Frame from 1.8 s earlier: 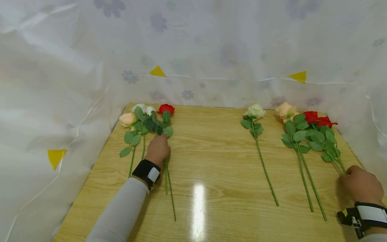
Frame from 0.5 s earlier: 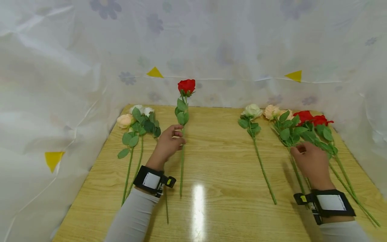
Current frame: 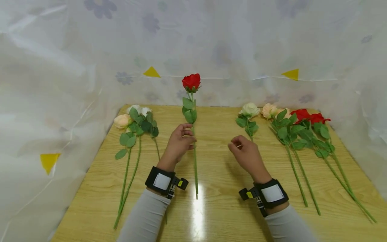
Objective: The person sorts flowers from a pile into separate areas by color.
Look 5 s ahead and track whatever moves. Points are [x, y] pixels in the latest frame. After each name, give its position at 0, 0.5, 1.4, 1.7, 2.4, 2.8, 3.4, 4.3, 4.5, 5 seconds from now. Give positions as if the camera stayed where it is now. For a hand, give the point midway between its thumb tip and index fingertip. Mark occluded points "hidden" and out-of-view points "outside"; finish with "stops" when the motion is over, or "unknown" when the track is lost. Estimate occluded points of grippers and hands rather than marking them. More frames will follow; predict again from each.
red rose: [193, 126] [196, 123] [238, 117] [270, 119] [333, 140] [330, 144] [330, 146] [335, 148] stops
small white rose with dark leaves: [158, 149] [158, 149] [158, 149] [158, 149] [150, 151] [151, 152] [162, 148] [181, 145] [186, 144] [192, 138]
left hand: [196, 131] [199, 130] [174, 139] [159, 151] [152, 150] [154, 146] [164, 138] [183, 134] [188, 135] [194, 131]
right hand: [231, 143] [201, 151] [245, 141] [276, 141] [351, 168] [351, 173] [343, 168] [260, 148] [231, 151] [199, 155]

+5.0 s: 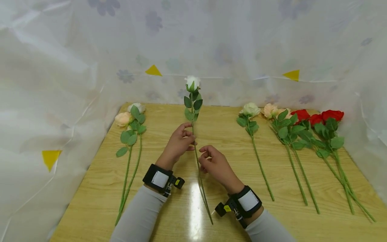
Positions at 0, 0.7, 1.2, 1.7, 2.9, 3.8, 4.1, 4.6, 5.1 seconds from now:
small white rose with dark leaves: [194, 137] [204, 140] [239, 136] [267, 147] [259, 152] stops
large white rose: [141, 147] [141, 147] [141, 147] [141, 147] [141, 147] [160, 150] [174, 150] [192, 142] [199, 139]
left hand: [196, 130] [206, 133] [181, 142] [149, 144] [145, 144] [162, 136] [176, 138] [193, 137] [200, 135]
right hand: [201, 154] [205, 153] [241, 145] [270, 152] [262, 158] [264, 153] [250, 148] [207, 162] [200, 159]

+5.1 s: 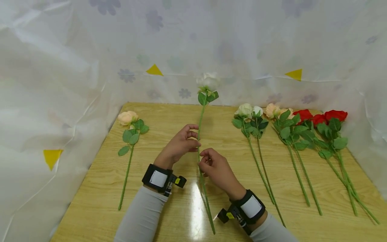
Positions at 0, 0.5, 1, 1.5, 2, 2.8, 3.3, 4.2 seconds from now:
large white rose: [199, 140] [201, 141] [229, 140] [261, 144] [258, 151] stops
peach rose: [132, 149] [132, 149] [132, 149] [132, 149] [132, 148] [136, 146] [154, 135] [196, 131]
left hand: [201, 135] [203, 135] [188, 147] [145, 145] [132, 157] [138, 151] [156, 138] [199, 142]
right hand: [200, 159] [202, 158] [230, 152] [264, 154] [264, 162] [263, 162] [260, 153] [213, 159]

